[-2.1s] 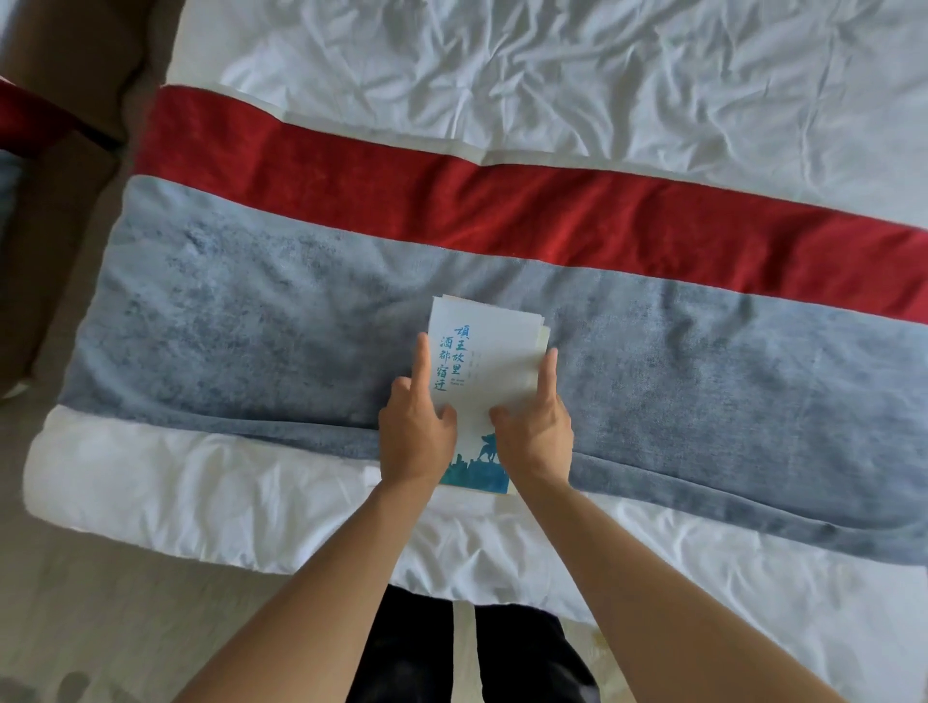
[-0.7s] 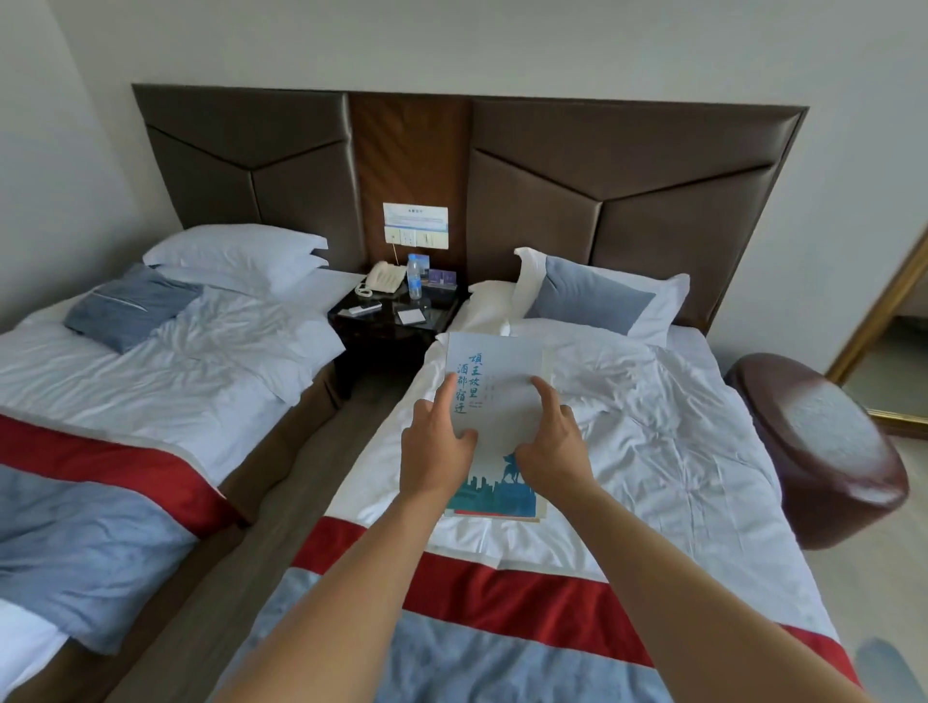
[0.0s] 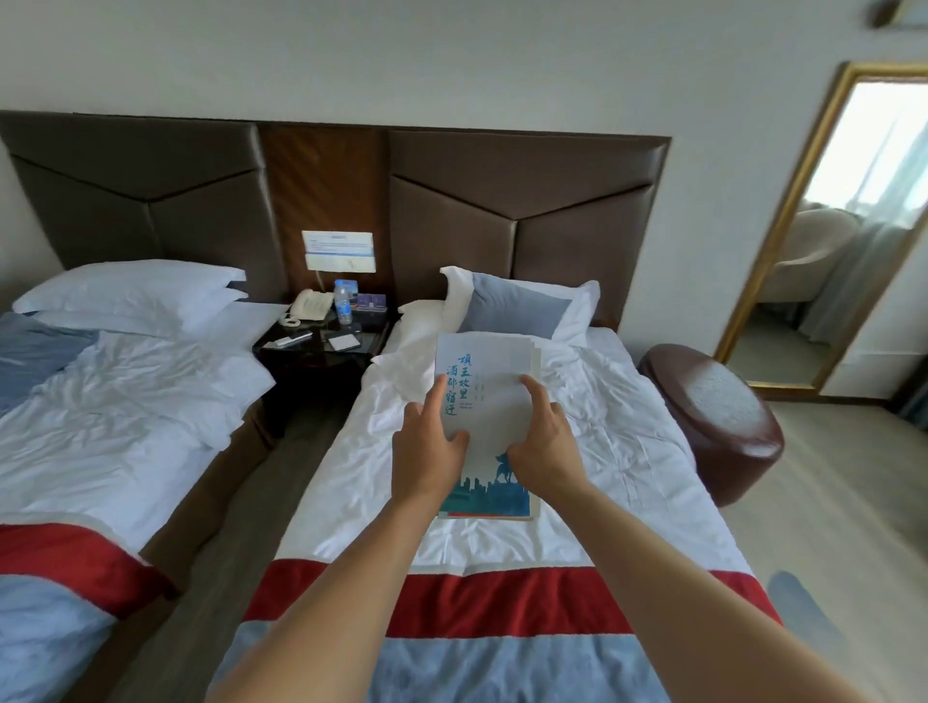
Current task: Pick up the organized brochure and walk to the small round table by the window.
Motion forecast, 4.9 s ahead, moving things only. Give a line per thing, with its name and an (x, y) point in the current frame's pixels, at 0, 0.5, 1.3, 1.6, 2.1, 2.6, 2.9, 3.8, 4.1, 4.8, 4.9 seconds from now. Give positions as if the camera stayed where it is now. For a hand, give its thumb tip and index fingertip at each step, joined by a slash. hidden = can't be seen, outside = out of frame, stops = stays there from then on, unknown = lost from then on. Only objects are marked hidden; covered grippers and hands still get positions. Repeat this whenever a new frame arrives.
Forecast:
white booklets with teal skyline cover: (486, 423) (770, 498) hidden hidden hidden hidden hidden outside outside outside outside
left hand: (467, 426)/(446, 371) (731, 491)/(721, 420) outside unknown
right hand: (522, 449)/(528, 378) (809, 542)/(843, 458) unknown

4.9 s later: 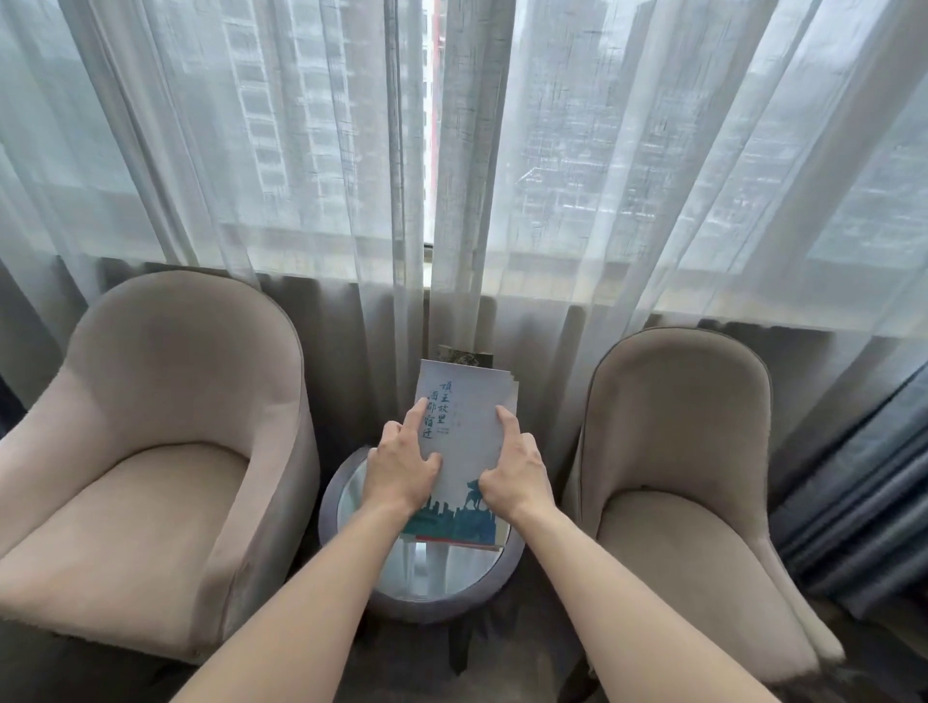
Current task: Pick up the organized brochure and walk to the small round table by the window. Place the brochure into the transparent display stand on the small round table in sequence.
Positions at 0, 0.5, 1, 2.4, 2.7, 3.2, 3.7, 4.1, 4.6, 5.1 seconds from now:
white booklets with teal skyline cover: (461, 451) (458, 447) (440, 482) (433, 480) (440, 444) (453, 385) (464, 358) (462, 362) (459, 391) (464, 392)
left hand: (438, 449)/(420, 396) (441, 442)/(428, 405) (426, 477)/(416, 447) (411, 469)/(410, 454) (418, 431)/(416, 417) (431, 376)/(428, 364) (443, 352)/(437, 344) (439, 360)/(434, 353) (437, 391)/(434, 383) (449, 396)/(437, 386)
right hand: (484, 472)/(500, 405) (474, 460)/(483, 415) (455, 489)/(462, 456) (444, 484)/(460, 471) (452, 448)/(465, 434) (468, 392)/(479, 380) (490, 358)/(490, 355) (487, 362)/(486, 362) (484, 386)/(486, 391) (484, 391)/(489, 389)

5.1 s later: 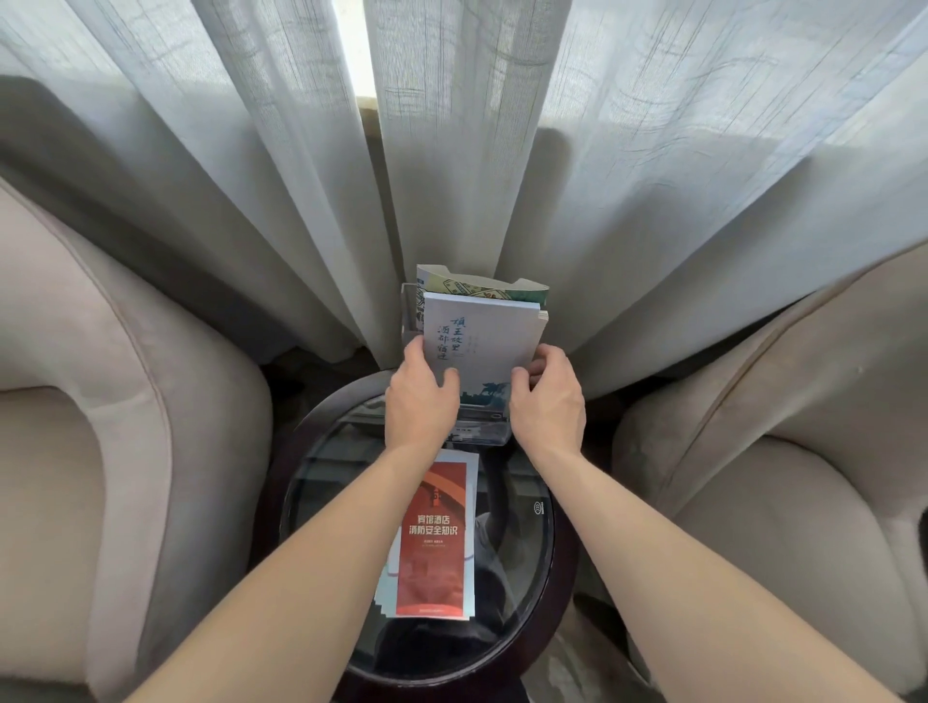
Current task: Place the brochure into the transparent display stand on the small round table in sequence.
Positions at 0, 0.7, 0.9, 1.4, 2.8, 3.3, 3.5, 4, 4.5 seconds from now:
white booklets with teal skyline cover: (480, 352) (489, 353) (489, 355) (491, 334) stops
leaflet stack with red cover: (432, 535) (432, 535) (432, 535) (432, 535) (444, 536) (443, 526) (446, 526) (440, 457) (434, 463)
left hand: (451, 369)/(424, 341) (466, 382)/(432, 336) (467, 390)/(434, 343) (432, 458)/(415, 435) (419, 522)/(409, 515) (420, 516)/(411, 495) (415, 508)/(407, 489) (404, 465)/(397, 457) (396, 472)/(395, 460)
right hand: (524, 366)/(533, 354) (525, 373)/(555, 340) (519, 384)/(553, 345) (494, 472)/(501, 464) (460, 522)/(468, 509) (459, 513)/(473, 488) (463, 509)/(475, 489) (473, 446)/(473, 439) (466, 460)/(462, 458)

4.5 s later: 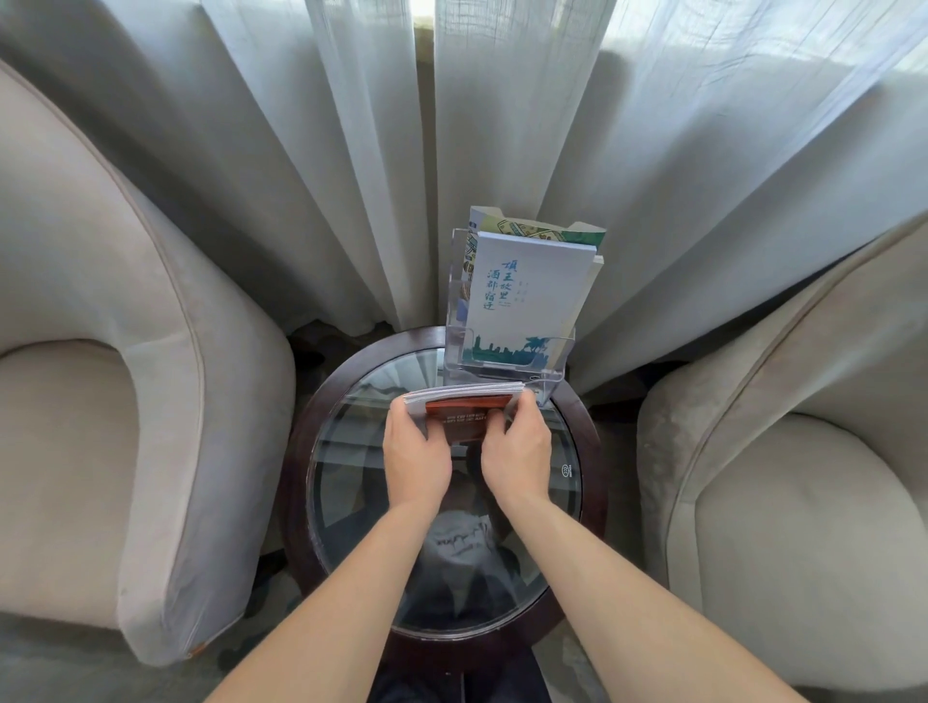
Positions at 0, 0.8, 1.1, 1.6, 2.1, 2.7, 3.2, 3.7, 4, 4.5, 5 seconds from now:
leaflet stack with red cover: (465, 413) (494, 376) (518, 319) (521, 324) (529, 337) (528, 336) (526, 337) (529, 337) stops
left hand: (428, 418)/(428, 406) (449, 370)/(454, 363) (469, 308)/(475, 304) (478, 322)/(482, 319) (490, 338)/(481, 312) (489, 353)/(472, 318) (497, 365)/(470, 317) (504, 361)/(478, 317) (503, 360)/(478, 316) (519, 375)/(506, 336) (528, 376)/(500, 332)
right hand: (500, 409)/(497, 405) (529, 378)/(528, 374) (559, 319)/(557, 318) (556, 331)/(555, 330) (564, 346)/(568, 345) (558, 354)/(574, 323) (555, 377)/(594, 344) (540, 382)/(569, 329) (549, 373)/(576, 323) (552, 383)/(574, 331) (551, 381)/(565, 325)

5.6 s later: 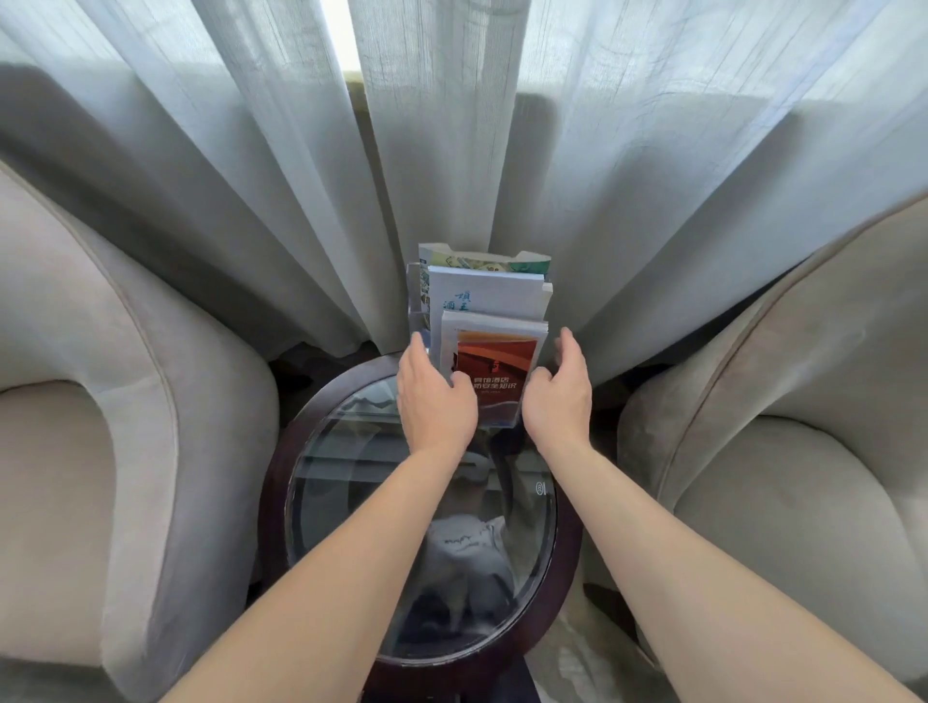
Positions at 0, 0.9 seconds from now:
left hand: (452, 373)/(413, 334) (446, 370)/(432, 352)
right hand: (548, 371)/(568, 328) (543, 380)/(561, 353)

